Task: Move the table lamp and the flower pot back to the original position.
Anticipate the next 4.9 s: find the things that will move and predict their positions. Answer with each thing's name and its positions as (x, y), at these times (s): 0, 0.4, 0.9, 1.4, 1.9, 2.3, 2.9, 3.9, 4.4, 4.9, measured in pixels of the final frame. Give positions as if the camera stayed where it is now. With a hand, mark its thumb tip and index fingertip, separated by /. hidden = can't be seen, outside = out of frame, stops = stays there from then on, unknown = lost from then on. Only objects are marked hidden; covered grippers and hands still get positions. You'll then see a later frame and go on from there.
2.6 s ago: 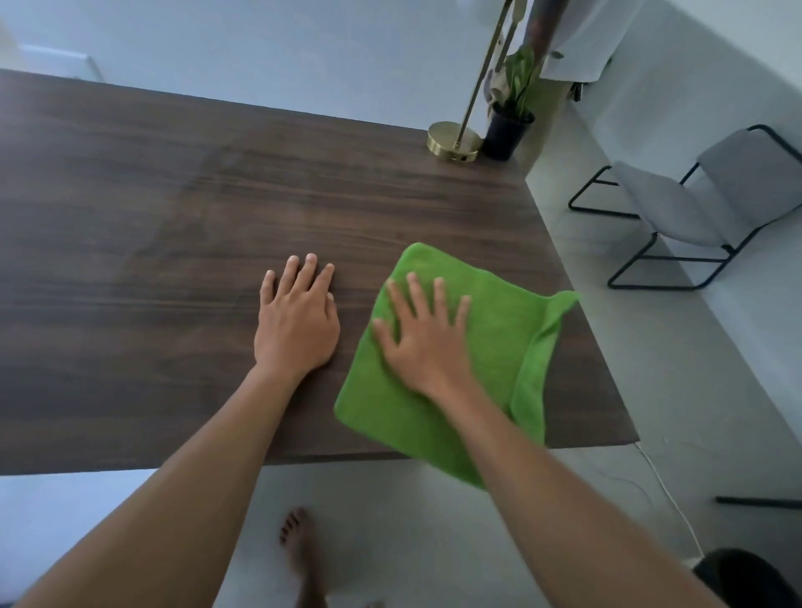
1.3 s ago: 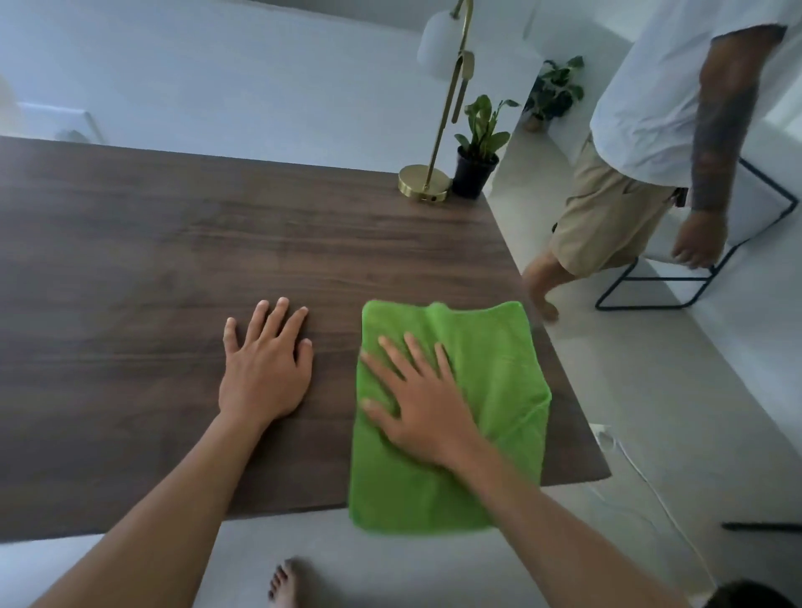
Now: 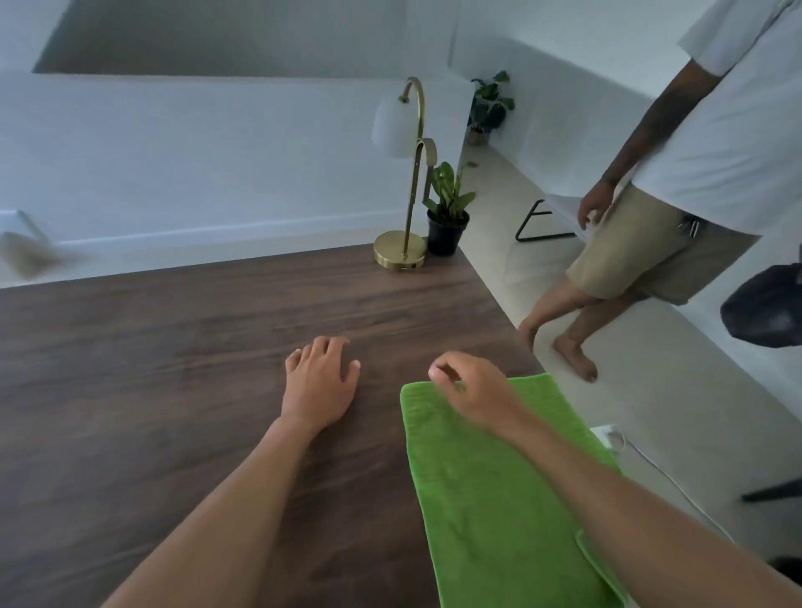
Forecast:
brass table lamp with white shade: (415, 176) (415, 176) (415, 176) (404, 174) (326, 160) (207, 179) (168, 191) (166, 198) stops
small plant in black pot: (447, 219) (447, 219) (447, 219) (447, 219) (447, 219) (447, 219) (447, 219) (447, 219) (446, 218) (414, 209)
left hand: (354, 359)/(345, 341) (388, 285)/(354, 262) (419, 266)/(368, 245) (421, 258)/(373, 247) (355, 260)/(303, 250) (261, 288)/(200, 276) (232, 294)/(173, 283) (392, 249)/(384, 243) (448, 232)/(425, 217) (421, 222)/(396, 212)
right hand: (430, 368)/(430, 377) (411, 246)/(417, 241) (410, 217)/(414, 210) (404, 212)/(411, 210) (327, 210)/(331, 204) (218, 235)/(219, 229) (184, 245)/(184, 239) (456, 253)/(455, 257) (455, 237)/(459, 225) (425, 230)/(426, 214)

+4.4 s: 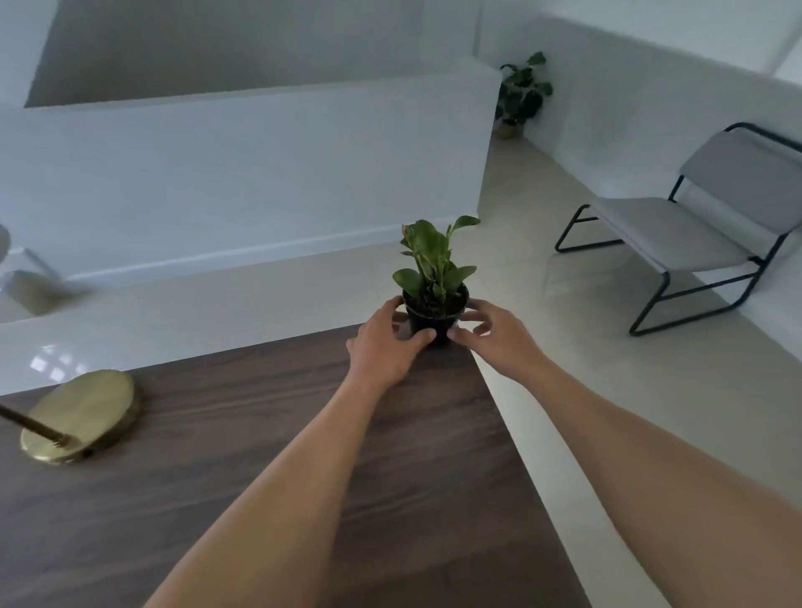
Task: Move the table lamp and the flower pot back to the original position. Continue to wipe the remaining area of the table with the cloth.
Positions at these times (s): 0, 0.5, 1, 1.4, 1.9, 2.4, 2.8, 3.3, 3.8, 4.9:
green cloth: outside outside outside outside outside outside outside outside (457, 599) (463, 421)
small plant in black pot: (435, 295) (380, 291) (199, 338) (155, 358) (148, 359) stops
left hand: (434, 325)/(404, 294) (384, 320)/(355, 295) (198, 370)/(169, 348) (156, 400)/(133, 378) (122, 430)/(111, 417) (179, 573)/(181, 576) outside outside (269, 598)/(275, 545) (242, 443)/(230, 404)
right hand: (447, 328)/(457, 302) (396, 326)/(403, 293) (213, 366)/(231, 337) (168, 392)/(188, 355) (183, 408)/(197, 393) (259, 528)/(278, 574) outside outside outside/(405, 591) (389, 396)/(396, 374)

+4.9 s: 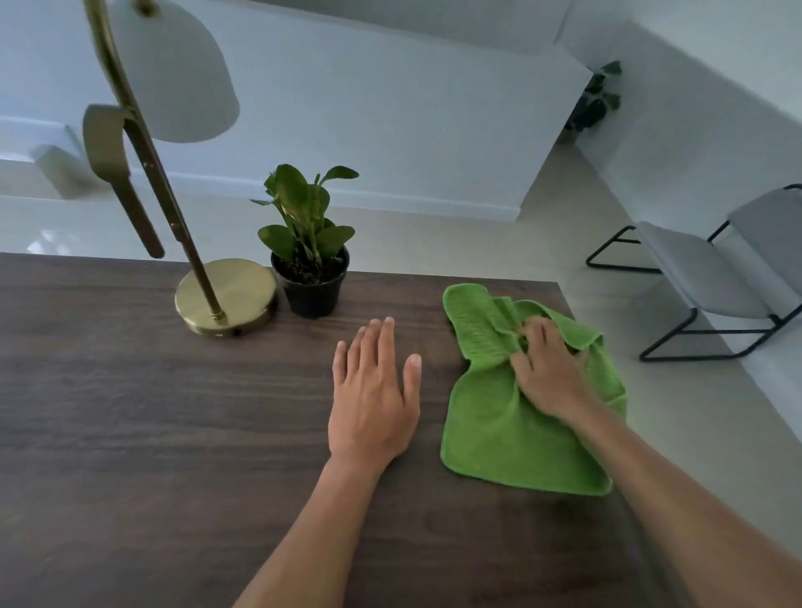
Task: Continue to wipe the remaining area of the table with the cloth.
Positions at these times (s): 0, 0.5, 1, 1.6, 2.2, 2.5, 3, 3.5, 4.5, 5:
green cloth: (524, 395) (507, 423) (463, 418) (487, 448) (467, 470) (545, 408) (590, 492) outside outside outside
left hand: (413, 357)/(387, 321) (361, 385)/(351, 351) (334, 412)/(326, 374) (337, 408)/(325, 367) (335, 410)/(320, 371) (341, 416)/(331, 381) (370, 494)/(361, 436) outside/(393, 539) outside outside
right hand: (516, 350)/(516, 333) (456, 394)/(460, 346) (401, 396)/(394, 348) (403, 438)/(406, 379) (383, 454)/(389, 394) (505, 372)/(519, 342) (561, 486)/(568, 426) outside outside outside

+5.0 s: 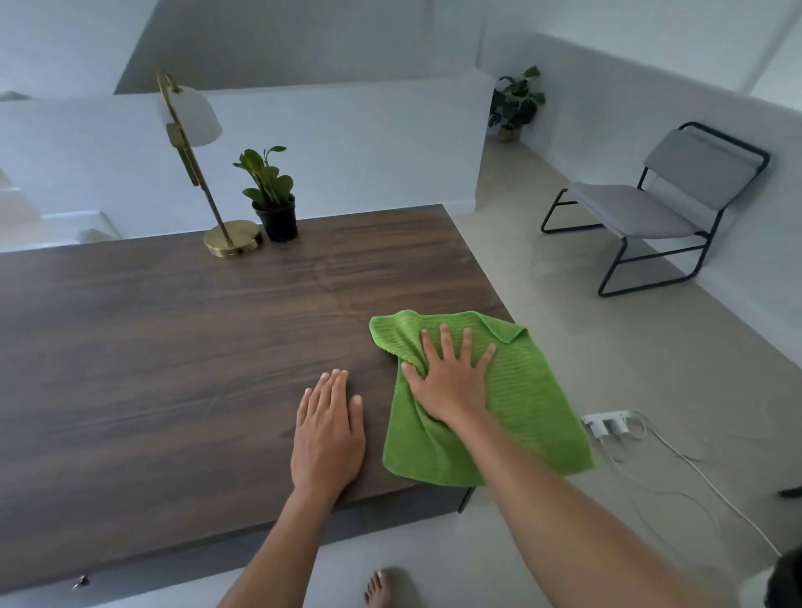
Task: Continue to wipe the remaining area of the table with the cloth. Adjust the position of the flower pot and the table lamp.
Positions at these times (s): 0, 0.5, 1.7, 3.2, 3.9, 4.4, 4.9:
green cloth: (479, 401) (473, 418) (461, 410) stops
small plant in black pot: (273, 202) (273, 202) (273, 202) (333, 231) (361, 280) (366, 295) (391, 269)
left hand: (356, 398)/(342, 374) (361, 393)/(349, 377) (270, 242)/(256, 228) (328, 243)/(307, 234) (355, 298)/(334, 285) (361, 320)/(343, 298) (283, 329)/(283, 333)
right hand: (404, 360)/(427, 328) (416, 406)/(422, 363) (293, 233)/(299, 242) (337, 243)/(347, 236) (361, 298)/(375, 290) (369, 322)/(381, 298) (326, 362)/(338, 375)

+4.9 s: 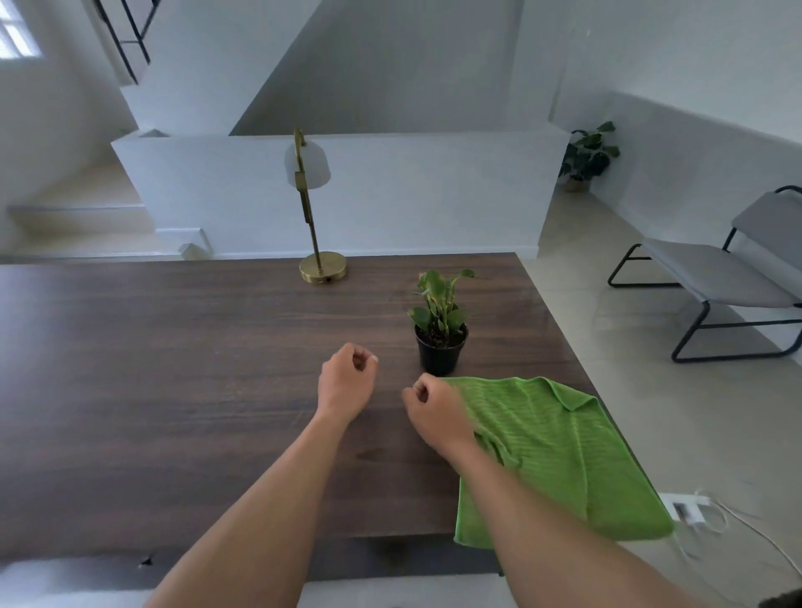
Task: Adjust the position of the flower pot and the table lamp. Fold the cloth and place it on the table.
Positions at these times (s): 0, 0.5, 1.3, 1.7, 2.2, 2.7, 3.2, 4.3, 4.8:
brass table lamp with white shade: (307, 207) (307, 207) (310, 196) (313, 195) (319, 195) (327, 217) (345, 257) (369, 270) (366, 278)
left hand: (371, 357)/(370, 361) (302, 315)/(289, 309) (320, 278)/(291, 265) (330, 277)/(292, 266) (339, 283)/(301, 275) (350, 318)/(303, 306) (370, 368)/(315, 349) (393, 373)/(344, 355) (432, 381)/(429, 379)
right hand: (407, 393)/(418, 408) (334, 302)/(335, 301) (311, 246)/(317, 243) (312, 243)/(318, 247) (320, 245)/(322, 247) (326, 275)/(329, 278) (344, 324)/(349, 324) (378, 333)/(380, 329) (514, 368)/(513, 380)

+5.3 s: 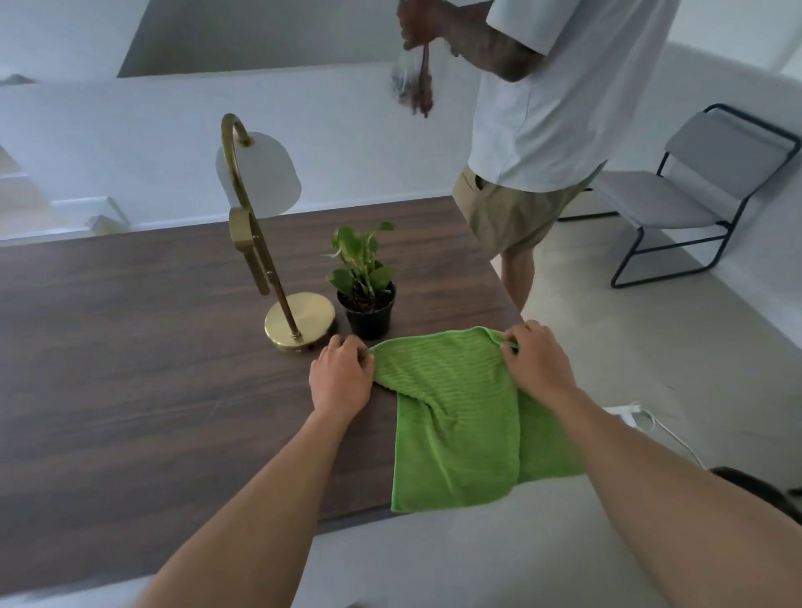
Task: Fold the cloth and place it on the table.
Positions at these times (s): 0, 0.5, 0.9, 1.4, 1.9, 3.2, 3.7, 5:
green cloth: (470, 416) (472, 430) (470, 520) outside outside (512, 445) (516, 406) (536, 408)
left hand: (370, 352)/(363, 355) (390, 317)/(389, 335) (464, 338)/(462, 346) (441, 407)/(452, 402) (464, 427)/(464, 348) (474, 485)/(469, 475) (449, 364)/(444, 371) (509, 396)/(486, 360)
right hand: (505, 343)/(506, 340) (524, 305)/(521, 308) (488, 317)/(488, 317) (436, 385)/(436, 382) (570, 414)/(550, 398) (589, 469)/(579, 470) (542, 349)/(532, 350) (520, 392)/(510, 354)

